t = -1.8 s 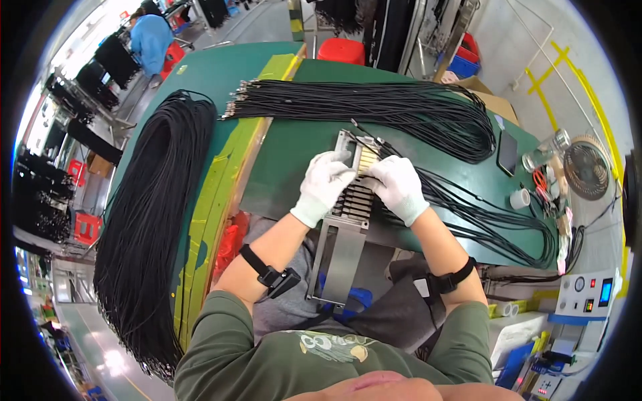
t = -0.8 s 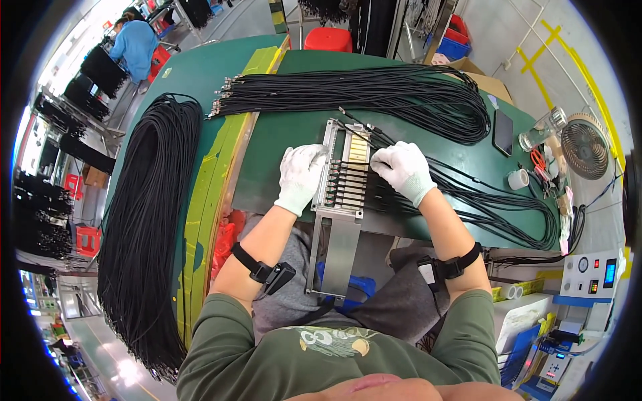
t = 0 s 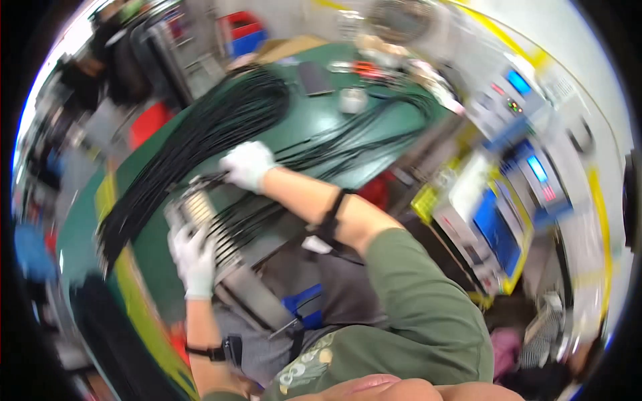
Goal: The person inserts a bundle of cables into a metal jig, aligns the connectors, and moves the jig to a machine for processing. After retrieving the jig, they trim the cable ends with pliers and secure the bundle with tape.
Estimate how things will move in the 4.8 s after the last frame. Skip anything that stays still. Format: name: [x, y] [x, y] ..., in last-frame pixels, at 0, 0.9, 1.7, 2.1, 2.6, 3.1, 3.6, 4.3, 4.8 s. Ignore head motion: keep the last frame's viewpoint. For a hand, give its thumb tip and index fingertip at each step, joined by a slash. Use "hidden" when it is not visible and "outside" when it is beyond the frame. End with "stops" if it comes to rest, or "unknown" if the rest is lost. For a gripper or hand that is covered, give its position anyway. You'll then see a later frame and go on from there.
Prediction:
black cable with metal connector: [219, 178] [216, 208] [218, 231] [221, 235] [221, 233] [226, 236] stops
black cable with metal connector: hidden hidden hidden hidden hidden [218, 199] [210, 230] [192, 252] [208, 243]
left hand: [211, 241]/[204, 226] [211, 253]/[202, 247] [184, 254]/[181, 248] [186, 256]/[184, 248] [212, 254]/[202, 238] [220, 257]/[210, 241] [183, 252]/[181, 254] [186, 254]/[189, 256] [179, 255]/[177, 253]
right hand: [230, 180]/[232, 173] [218, 216]/[218, 213] [218, 232]/[216, 230] [223, 236]/[221, 231] [221, 237]/[219, 233] [224, 198]/[225, 192] [222, 222]/[219, 214] [201, 258]/[200, 249] [220, 238]/[220, 232]

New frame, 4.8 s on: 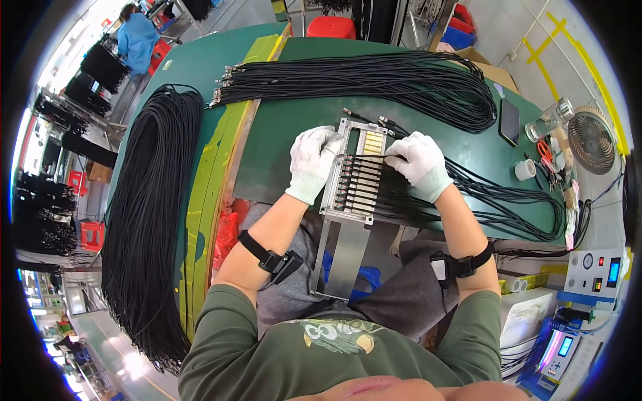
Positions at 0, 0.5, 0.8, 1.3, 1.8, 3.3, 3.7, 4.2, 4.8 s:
black cable with metal connector: [373, 156] [378, 157] [382, 157] [393, 155] hidden hidden hidden hidden hidden
black cable with metal connector: hidden hidden hidden [401, 135] [414, 118] hidden hidden hidden hidden
left hand: [339, 142]/[335, 138] [337, 147]/[336, 143] [362, 157]/[362, 143] [376, 172]/[377, 152] [376, 162]/[381, 143] [410, 161]/[414, 147] unknown
right hand: [389, 162]/[391, 158] [395, 162]/[399, 160] [394, 161]/[397, 158] [406, 141]/[411, 137] [416, 124]/[422, 117] [530, 356]/[538, 344] [526, 353]/[533, 343] [533, 351]/[541, 344] [531, 356]/[529, 362]

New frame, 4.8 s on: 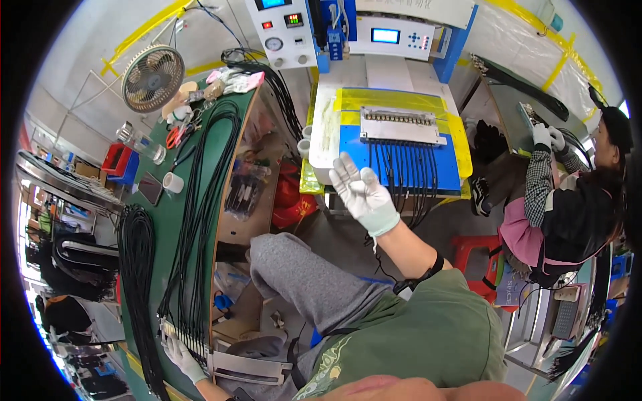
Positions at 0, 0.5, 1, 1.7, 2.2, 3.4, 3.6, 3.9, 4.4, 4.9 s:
right hand: [359, 181]/[369, 182] [370, 158]/[383, 155] [312, 215]/[319, 210] [351, 161]/[359, 155] [414, 152]/[415, 148] [361, 163]/[374, 160] [295, 207]/[302, 199] [337, 180]/[342, 174] [378, 167]/[382, 163] [273, 226]/[278, 218]

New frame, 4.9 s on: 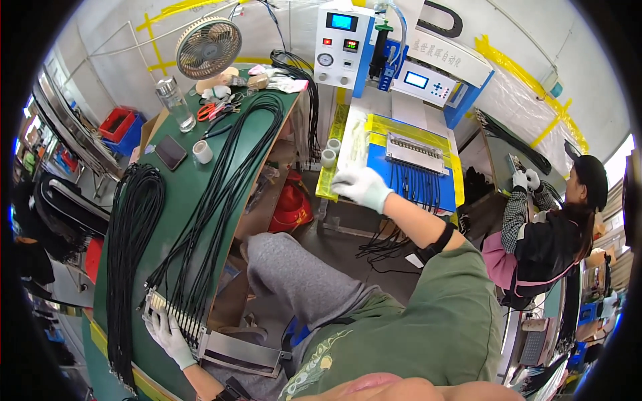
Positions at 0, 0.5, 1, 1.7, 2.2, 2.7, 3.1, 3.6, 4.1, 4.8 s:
black cable with metal connector: hidden hidden hidden [136, 296] hidden hidden hidden hidden hidden [126, 328]
left hand: [170, 318]/[160, 309] [172, 323]/[162, 314] [176, 338]/[166, 331] [164, 326]/[157, 318] [152, 297]/[149, 291] [154, 283]/[149, 279] [152, 284]/[147, 280] [153, 282]/[149, 280] [148, 304]/[144, 300] [145, 343]/[146, 343]
right hand: [333, 191]/[334, 187] [443, 160]/[448, 166] [294, 188]/[289, 183] [152, 297]/[149, 293] [154, 286]/[153, 283] [163, 287]/[159, 283] [161, 290]/[161, 284] [161, 289]/[156, 286] [155, 300]/[155, 298] [151, 312]/[147, 309]

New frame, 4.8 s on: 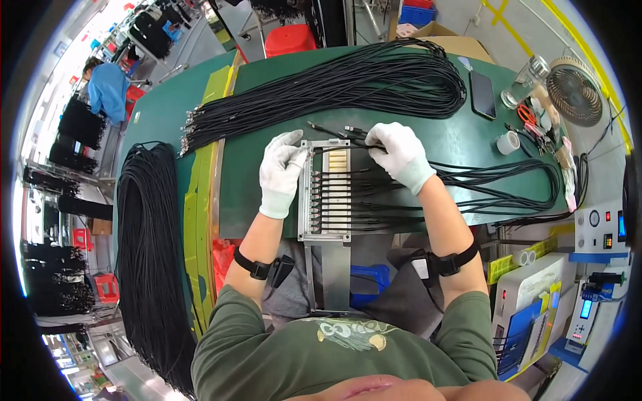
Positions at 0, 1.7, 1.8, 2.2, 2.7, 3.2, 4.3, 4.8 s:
black cable with metal connector: [364, 146] [306, 170] stops
black cable with metal connector: hidden [358, 137] [358, 136] [319, 165] [305, 164] [320, 161] [325, 163] [325, 163]
black cable with metal connector: hidden hidden hidden [342, 136] [342, 136] [342, 136] [356, 140] [312, 162]
left hand: [307, 153]/[306, 153] [336, 187]/[332, 163] [334, 185]/[329, 162] [313, 170]/[306, 166] [307, 173]/[306, 171] [295, 162]/[291, 162] [331, 178]/[331, 163] [310, 164]/[307, 160]
right hand: [365, 152]/[365, 143] [366, 141]/[372, 137] [366, 141]/[371, 137] [334, 167]/[337, 163] [320, 174]/[318, 164] [338, 162]/[341, 157] [365, 140]/[370, 136] [318, 168]/[318, 158]

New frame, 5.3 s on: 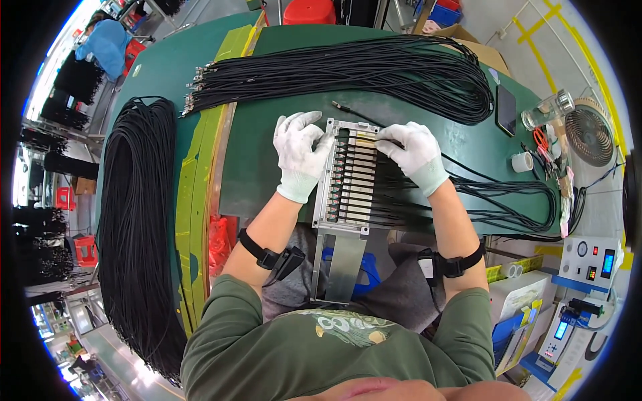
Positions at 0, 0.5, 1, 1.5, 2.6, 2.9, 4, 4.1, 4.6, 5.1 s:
black cable with metal connector: [358, 114] [358, 114] [358, 114] [379, 127] [355, 141] [351, 137] [368, 132] [366, 132] [371, 133] [362, 136]
left hand: [327, 133]/[322, 132] [326, 135]/[322, 126] [336, 140]/[333, 127] [360, 156]/[361, 138] [348, 141]/[340, 141] [344, 140]/[337, 141] [319, 129]/[317, 137] [321, 129]/[317, 133] [326, 128]/[321, 123] unknown
right hand: [384, 141]/[386, 138] [393, 140]/[396, 141] [385, 143]/[390, 143] [395, 128]/[401, 127] [358, 153]/[358, 143] [358, 150]/[360, 140] [375, 137]/[378, 131] [376, 137]/[381, 134] [386, 132]/[389, 131] [375, 140]/[376, 137]

